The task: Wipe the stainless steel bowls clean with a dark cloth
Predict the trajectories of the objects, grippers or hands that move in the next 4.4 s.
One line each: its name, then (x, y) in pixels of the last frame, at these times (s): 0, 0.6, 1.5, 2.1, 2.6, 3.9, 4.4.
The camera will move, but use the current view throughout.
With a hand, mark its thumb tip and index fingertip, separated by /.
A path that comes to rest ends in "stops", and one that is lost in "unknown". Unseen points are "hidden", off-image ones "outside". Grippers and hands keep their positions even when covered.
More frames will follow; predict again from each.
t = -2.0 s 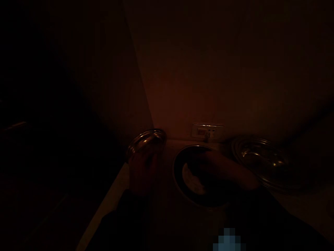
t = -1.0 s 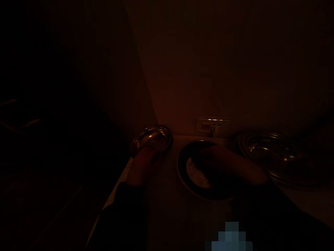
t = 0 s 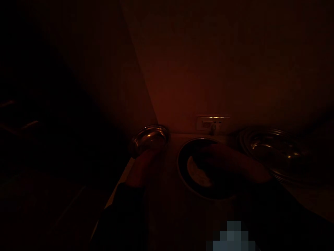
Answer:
small stainless steel bowl: (150, 141) (155, 139) (158, 137) (159, 139) (159, 139) (160, 142) (159, 143)
left hand: (156, 157)/(163, 149) (157, 153)/(156, 147) (155, 152)/(153, 148) (148, 147)/(147, 145) (145, 147)/(143, 145) (150, 157)/(152, 153) (154, 162)/(156, 160)

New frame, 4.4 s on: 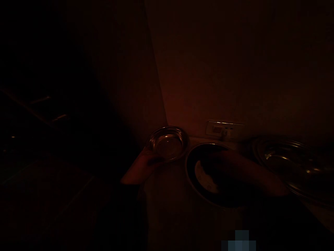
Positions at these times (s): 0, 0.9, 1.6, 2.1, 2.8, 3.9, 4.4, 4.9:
dark cloth: (211, 167) (212, 168) (213, 169) (212, 167) (211, 166) hidden (213, 173) (202, 184)
wide stainless steel bowl: (215, 175) (215, 175) (215, 175) (217, 173) (215, 172) (218, 178) (217, 180) (220, 180)
left hand: (163, 162)/(165, 160) (155, 157)/(156, 157) (186, 158)/(187, 161) (187, 157)/(193, 158) (186, 157)/(195, 156) stops

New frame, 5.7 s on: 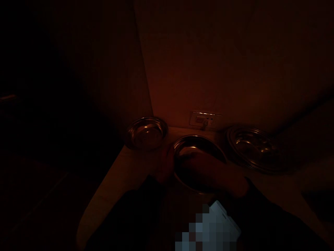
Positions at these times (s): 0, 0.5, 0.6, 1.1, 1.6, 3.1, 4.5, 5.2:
dark cloth: (185, 166) (197, 161) (194, 163) (188, 164) (196, 160) (184, 168) hidden (194, 157)
right hand: (190, 167)/(183, 167) (200, 159)/(197, 160) (197, 163)/(193, 165) (194, 162)/(187, 161) (199, 160)/(194, 160) (189, 167)/(181, 168) unknown

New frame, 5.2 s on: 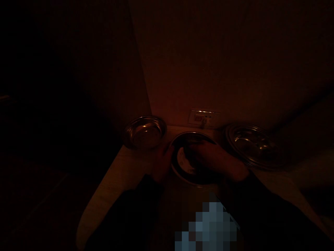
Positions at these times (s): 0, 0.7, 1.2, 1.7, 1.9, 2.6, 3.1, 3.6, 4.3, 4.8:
dark cloth: (193, 155) (189, 155) (194, 154) (183, 164) (193, 154) (190, 160) (185, 163) (194, 154) (193, 155) (191, 154)
right hand: (193, 154)/(188, 151) (192, 159)/(184, 155) (195, 154)/(188, 150) (186, 166)/(177, 165) (194, 154)/(189, 151) (191, 158)/(184, 154) (188, 166)/(180, 166) (195, 155)/(190, 152) (194, 154)/(190, 152) (192, 156)/(186, 152)

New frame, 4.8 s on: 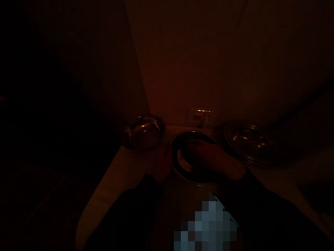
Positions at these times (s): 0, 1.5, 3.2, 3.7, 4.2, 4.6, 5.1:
dark cloth: (189, 153) (190, 153) (189, 152) (189, 149) (189, 148) (189, 148) (183, 161)
wide stainless steel bowl: (196, 158) (193, 158) (189, 154) (189, 152) (191, 152) (193, 153) (195, 158)
left hand: (171, 145)/(175, 142) (170, 144)/(175, 144) (164, 147)/(169, 143) (168, 142)/(170, 137) (167, 140)/(172, 136) (167, 140)/(169, 137) (171, 142)/(176, 139)
right hand: (191, 155)/(185, 151) (190, 151)/(186, 147) (186, 152)/(186, 145) (189, 147)/(185, 143) (189, 146)/(188, 146) (191, 147)/(189, 144) (188, 159)/(180, 156)

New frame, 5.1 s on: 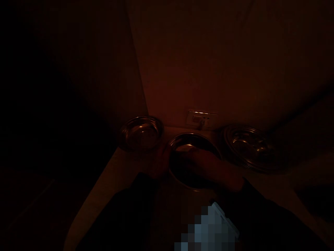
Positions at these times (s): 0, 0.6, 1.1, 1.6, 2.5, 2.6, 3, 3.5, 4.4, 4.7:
dark cloth: (182, 164) (182, 168) (189, 157) (188, 158) (185, 159) (184, 158) (185, 158) (187, 158) (188, 157) (183, 156)
left hand: (170, 144)/(175, 142) (171, 145)/(176, 143) (172, 146)/(177, 144) (172, 145)/(178, 144) (172, 146)/(176, 144) (172, 145)/(176, 144) (171, 145)/(175, 143) (170, 146)/(175, 144) (179, 152)/(178, 146) (175, 150)/(179, 146)
right hand: (187, 163)/(179, 159) (189, 172)/(176, 170) (190, 155)/(184, 149) unknown

